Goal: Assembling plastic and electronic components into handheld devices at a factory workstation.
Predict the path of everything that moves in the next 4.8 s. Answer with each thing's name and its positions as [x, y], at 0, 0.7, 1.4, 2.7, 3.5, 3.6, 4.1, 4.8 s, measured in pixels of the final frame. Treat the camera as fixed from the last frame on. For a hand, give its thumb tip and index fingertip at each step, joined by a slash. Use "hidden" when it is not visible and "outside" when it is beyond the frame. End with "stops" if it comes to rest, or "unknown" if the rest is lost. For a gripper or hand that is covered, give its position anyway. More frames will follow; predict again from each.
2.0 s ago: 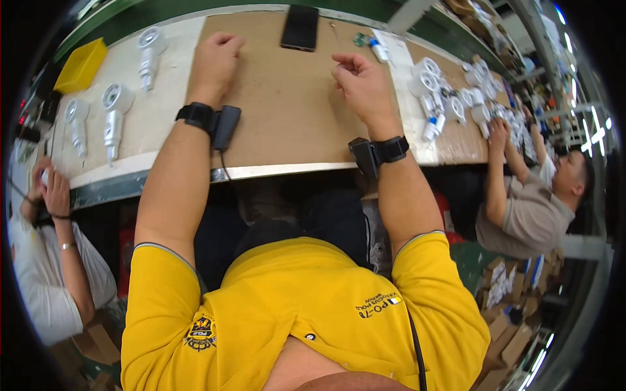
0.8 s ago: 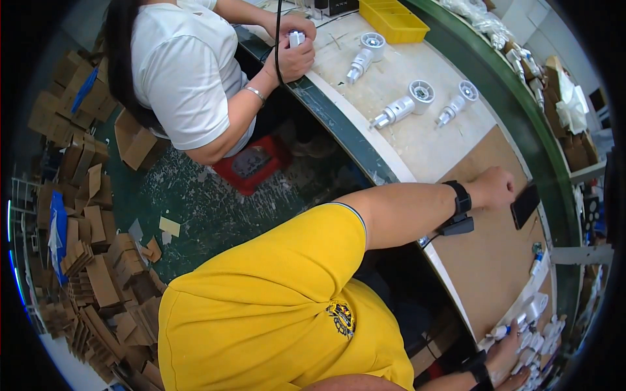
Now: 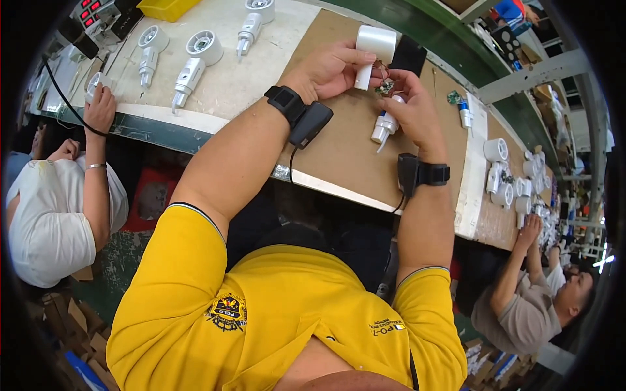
white handheld fan assembly with blue battery: [377, 68] [375, 73] [371, 82] [367, 84] [376, 72] stops
left hand: [372, 54]/[380, 49] [367, 58]/[378, 54] [354, 54]/[353, 33] [364, 70]/[366, 69] [365, 65]/[369, 67] [369, 64]/[372, 63] [376, 69]/[376, 64] [371, 66]/[374, 67]
right hand: [380, 100]/[386, 74] [390, 96]/[389, 82] [381, 90]/[381, 76] [371, 88]/[373, 79] [380, 80]/[384, 73] [383, 78]/[387, 72] [385, 74]/[391, 69] [385, 74]/[391, 67]

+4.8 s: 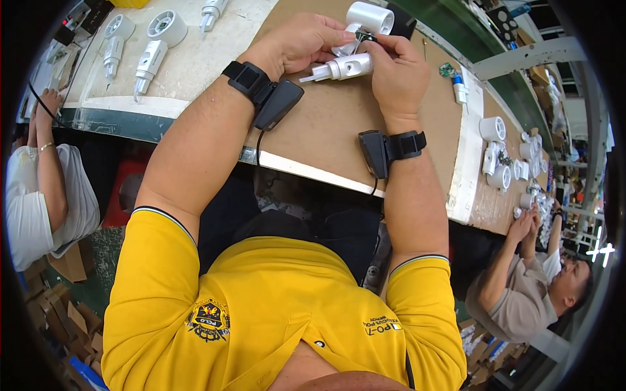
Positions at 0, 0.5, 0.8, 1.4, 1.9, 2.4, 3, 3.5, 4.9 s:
white handheld fan assembly with blue battery: [362, 37] [362, 38] [362, 38] [360, 37] [364, 34] [360, 37] [368, 27] [390, 22] [371, 29]
left hand: [353, 35]/[357, 37] [353, 35]/[357, 39] [351, 34]/[356, 41] [349, 35]/[354, 40] [354, 35]/[356, 38] [350, 32]/[356, 37] [369, 33]/[364, 25] [391, 41]/[375, 22] [359, 24]/[375, 25]
right hand: [370, 43]/[376, 36] [370, 42]/[376, 39] [368, 40]/[375, 37] [366, 42]/[373, 39] [366, 40]/[373, 37] [366, 39]/[371, 36] [379, 38]/[376, 36] [397, 42]/[395, 36] [380, 39]/[384, 32]

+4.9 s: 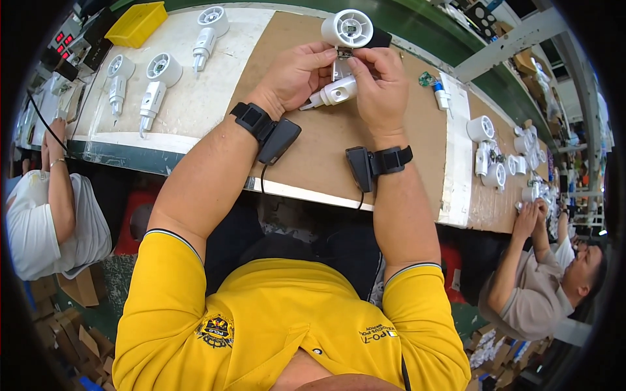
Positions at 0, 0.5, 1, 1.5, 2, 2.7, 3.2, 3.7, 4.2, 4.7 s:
white handheld fan assembly with blue battery: [343, 53] [343, 55] [339, 59] [330, 41] [325, 38] [326, 37] [328, 41] [327, 40] [327, 40] [333, 44]
left hand: [332, 50]/[348, 48] [333, 51]/[347, 43] [331, 55]/[344, 44] [327, 51]/[334, 30] [327, 45]/[328, 24] [328, 47]/[324, 22] [332, 52]/[325, 25] [331, 53]/[317, 23] stops
right hand: [353, 61]/[355, 54] [352, 64]/[355, 56] [348, 68]/[350, 57] [335, 65]/[348, 43] [344, 76]/[353, 44] [344, 69]/[356, 39] [344, 60]/[356, 36] [337, 61]/[352, 35] [332, 69]/[347, 31] [332, 68]/[349, 40]

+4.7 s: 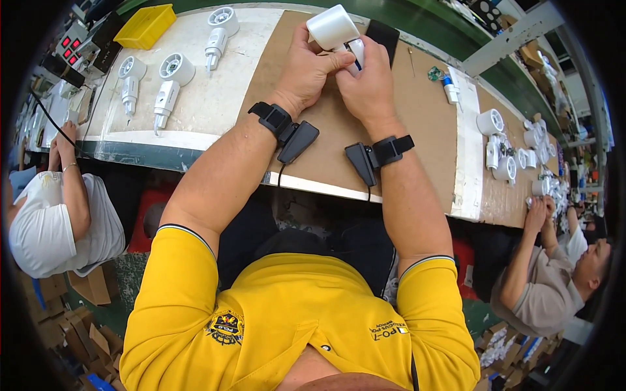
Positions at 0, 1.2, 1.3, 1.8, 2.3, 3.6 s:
white handheld fan assembly with blue battery: [342, 41] [347, 43] [348, 43] [341, 41] [331, 52] [331, 64]
left hand: [350, 56]/[327, 25] [357, 59]/[333, 29] [358, 60]/[333, 28] [351, 57]/[331, 25] [312, 20]/[321, 19] [309, 24]/[337, 30]
right hand: [342, 64]/[358, 37] [347, 61]/[360, 42] [347, 62]/[360, 44] [342, 63]/[352, 42] [331, 74]/[342, 56] [328, 75]/[327, 74]

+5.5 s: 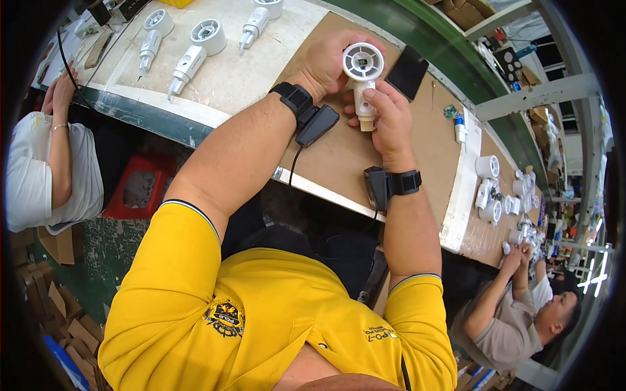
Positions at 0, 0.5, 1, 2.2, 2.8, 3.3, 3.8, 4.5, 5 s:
white handheld fan assembly with blue battery: [364, 80] [364, 82] [364, 81] [208, 59] [184, 24] [199, 22] stops
left hand: [360, 35]/[381, 50] [360, 35]/[380, 51] [360, 35]/[380, 50] [215, 82]/[204, 71] [184, 35]/[174, 34] [341, 83]/[340, 62] [391, 106]/[387, 107] [327, 162]/[354, 129] [334, 169]/[363, 133]
right hand: [368, 90]/[357, 83] [369, 90]/[356, 84] [369, 90]/[356, 84] [334, 102]/[344, 77] [332, 97]/[335, 83] [357, 95]/[363, 83] [421, 173]/[425, 171] [421, 185]/[421, 180] [416, 188]/[414, 188]

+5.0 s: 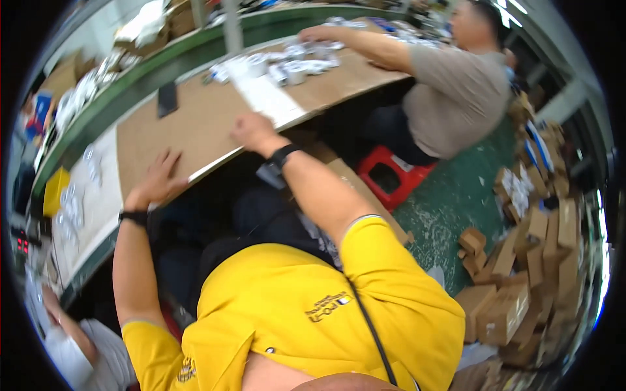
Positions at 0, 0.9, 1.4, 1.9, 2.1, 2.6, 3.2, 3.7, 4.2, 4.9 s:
white handheld fan assembly with wired board and battery: [291, 71] [299, 74] [306, 86] [228, 126] [191, 120] [168, 126] [160, 138] [156, 139] [156, 146] [156, 146]
left hand: [182, 184]/[176, 153] [173, 136]/[184, 122] [157, 128]/[168, 118] [211, 155]/[208, 119] [203, 135]/[194, 109] [165, 127]/[157, 116] [152, 141]/[140, 131] [158, 145]/[157, 144] [146, 140]/[146, 136] [153, 141]/[154, 138]
right hand: [233, 133]/[238, 135] [297, 83]/[299, 62] [299, 97]/[309, 78] [219, 121]/[238, 111] [190, 124]/[201, 113] [200, 136]/[198, 117] [174, 139]/[175, 132] [163, 140]/[162, 133] [166, 143]/[161, 140] [164, 144]/[157, 139]

